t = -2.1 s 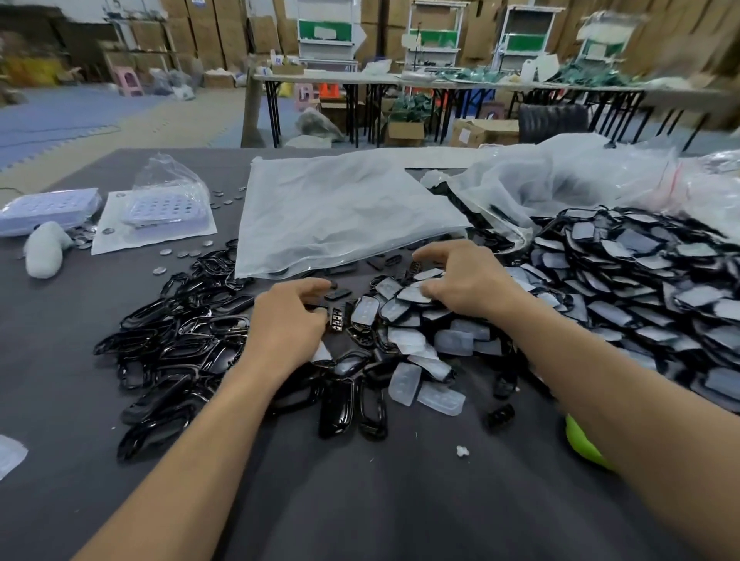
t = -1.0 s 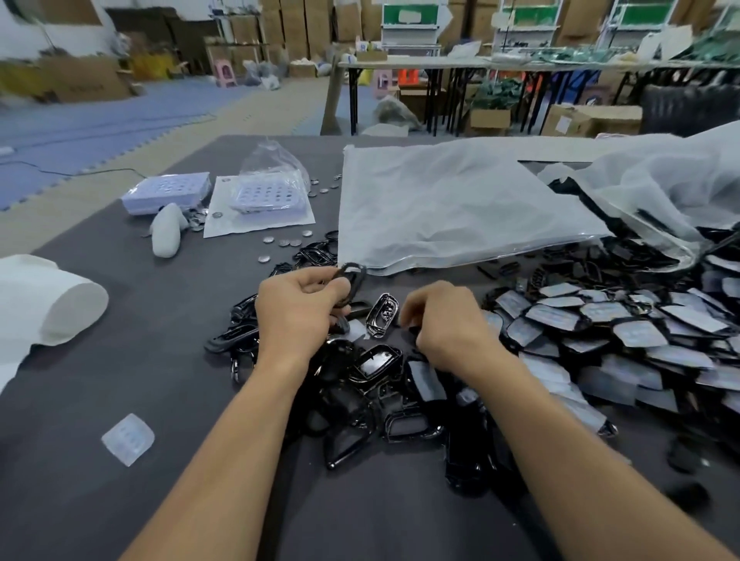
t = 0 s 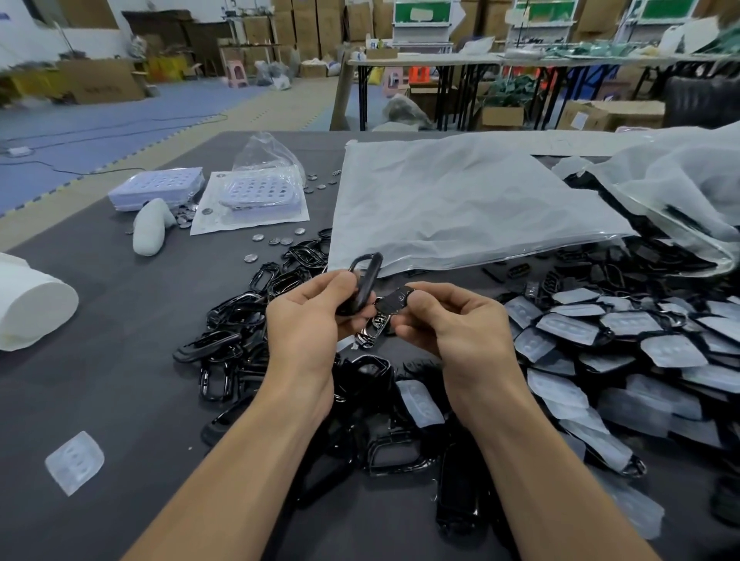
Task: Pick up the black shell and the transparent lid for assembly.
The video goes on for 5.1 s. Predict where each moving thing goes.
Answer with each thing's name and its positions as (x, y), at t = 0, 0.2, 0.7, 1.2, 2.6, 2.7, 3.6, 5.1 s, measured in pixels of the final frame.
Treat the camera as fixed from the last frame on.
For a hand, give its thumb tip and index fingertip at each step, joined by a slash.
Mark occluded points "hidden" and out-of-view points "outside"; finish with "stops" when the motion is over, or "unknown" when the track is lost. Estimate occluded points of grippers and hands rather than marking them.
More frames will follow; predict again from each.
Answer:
black oval shell frame: (361, 283) (362, 286) (387, 299) (388, 298) (396, 303) (395, 304) (391, 298) (408, 321)
small black button insert: (394, 301) (391, 302) (393, 298) (391, 294) (398, 302) (398, 303) (393, 298) (409, 318)
left hand: (352, 277)/(362, 278) (354, 279)/(366, 281) (378, 296)/(379, 287) (381, 298)/(384, 283) (399, 317)/(402, 304) (400, 318)/(400, 308) (386, 311)/(382, 300) (401, 320)/(412, 292)
right hand: (405, 297)/(404, 292) (400, 295)/(402, 295) (385, 311)/(384, 297) (388, 309)/(385, 296) (405, 309)/(401, 301) (405, 311)/(401, 304) (400, 310)/(393, 308) (416, 298)/(417, 313)

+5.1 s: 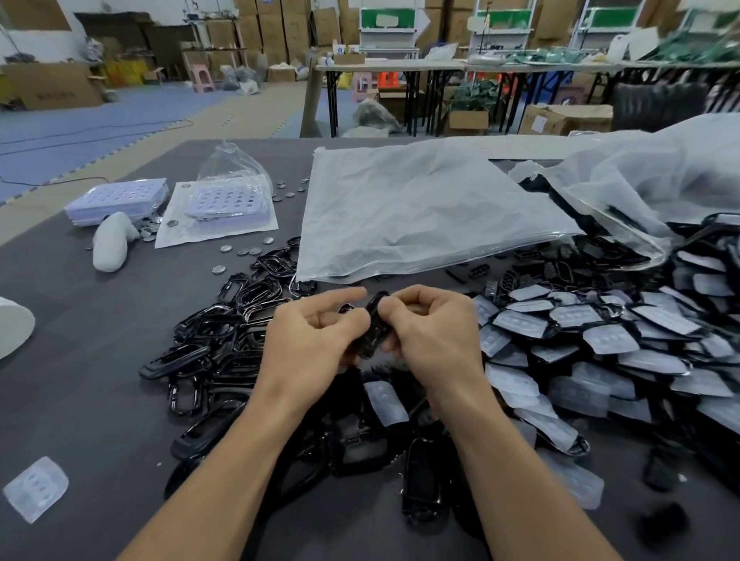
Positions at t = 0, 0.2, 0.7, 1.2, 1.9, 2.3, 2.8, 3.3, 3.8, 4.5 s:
black oval shell frame: (372, 324) (334, 300) (201, 288) (223, 327) (272, 327) (278, 328) (290, 327) (300, 326) (301, 329) (309, 328)
small black button insert: (373, 322) (335, 294) (201, 284) (222, 323) (272, 323) (278, 324) (291, 323) (301, 321) (302, 322) hidden
translucent lid: hidden hidden (298, 355) (308, 345) (329, 320) (332, 317) (335, 322) (347, 341) (348, 317) (324, 327)
left hand: (366, 324)/(375, 297) (336, 308)/(340, 299) (210, 289)/(200, 283) (229, 336)/(227, 322) (275, 327)/(268, 316) (281, 323)/(274, 300) (294, 321)/(293, 302) (302, 327)/(302, 316) (302, 329)/(308, 323) (323, 322)/(315, 324)
right hand: (380, 302)/(380, 316) (394, 286)/(388, 305) (341, 410)/(344, 364) (311, 337)/(305, 335) (324, 350)/(322, 330) (334, 317)/(330, 328) (338, 322)/(339, 323) (339, 339)/(339, 302) (351, 325)/(372, 312) (330, 325)/(331, 331)

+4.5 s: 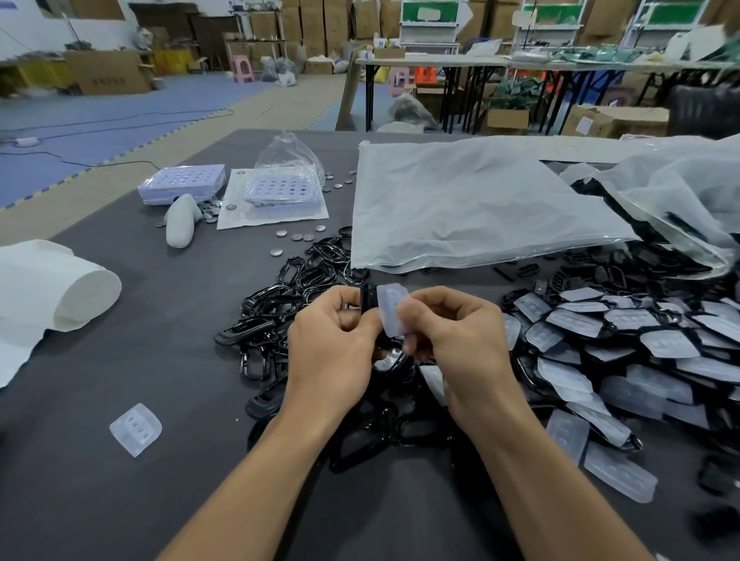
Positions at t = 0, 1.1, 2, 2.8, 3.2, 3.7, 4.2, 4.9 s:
black oval shell frame: (373, 310) (391, 309) (389, 313) (382, 314) (388, 316) (392, 317) (396, 325) (398, 329)
translucent lid: (393, 309) (390, 305) (388, 308) (382, 312) (387, 317) (390, 316) (392, 325) (394, 329)
left hand: (386, 305)/(380, 307) (394, 333)/(417, 308) (386, 313)/(410, 308) (374, 306)/(388, 311) (375, 314)/(392, 310) (372, 311)/(388, 306) (378, 326)/(391, 330) (380, 327)/(394, 332)
right hand: (395, 308)/(399, 313) (395, 308)/(403, 321) (389, 305)/(411, 318) (394, 317)/(393, 314) (397, 319)/(394, 312) (398, 319)/(397, 315) (403, 321)/(393, 308) (404, 325)/(389, 316)

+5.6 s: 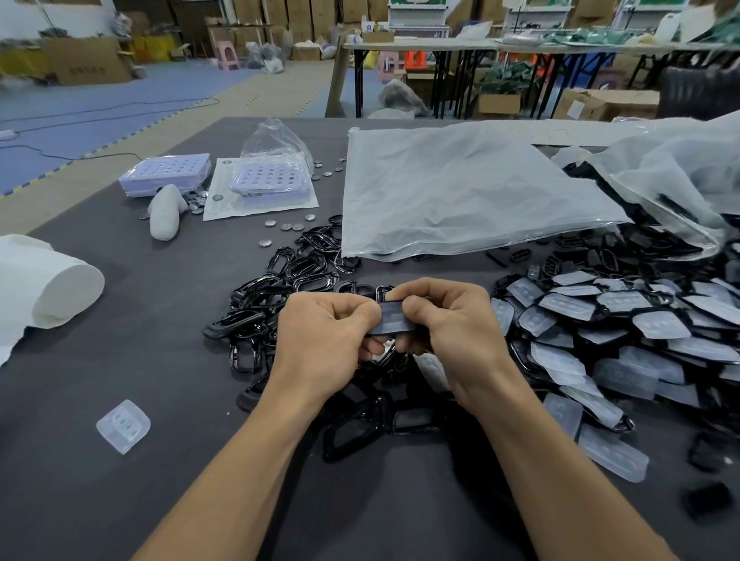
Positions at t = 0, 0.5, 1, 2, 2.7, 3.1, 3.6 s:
black oval shell frame: (395, 317) (397, 309) (397, 311) (393, 315) (394, 320) (395, 319) (502, 306)
translucent lid: (393, 317) (393, 309) (394, 311) (391, 316) (392, 321) (393, 320) (501, 305)
left hand: (371, 308)/(388, 317) (374, 319)/(390, 313) (374, 326)/(388, 334) (379, 309)/(390, 316) (385, 306)/(394, 312) (381, 312)/(394, 316) (383, 303)/(387, 295)
right hand: (404, 307)/(387, 309) (401, 318)/(391, 293) (400, 318)/(389, 293) (390, 309)/(388, 306) (400, 310)/(385, 308) (395, 321)/(383, 304) (493, 325)/(490, 290)

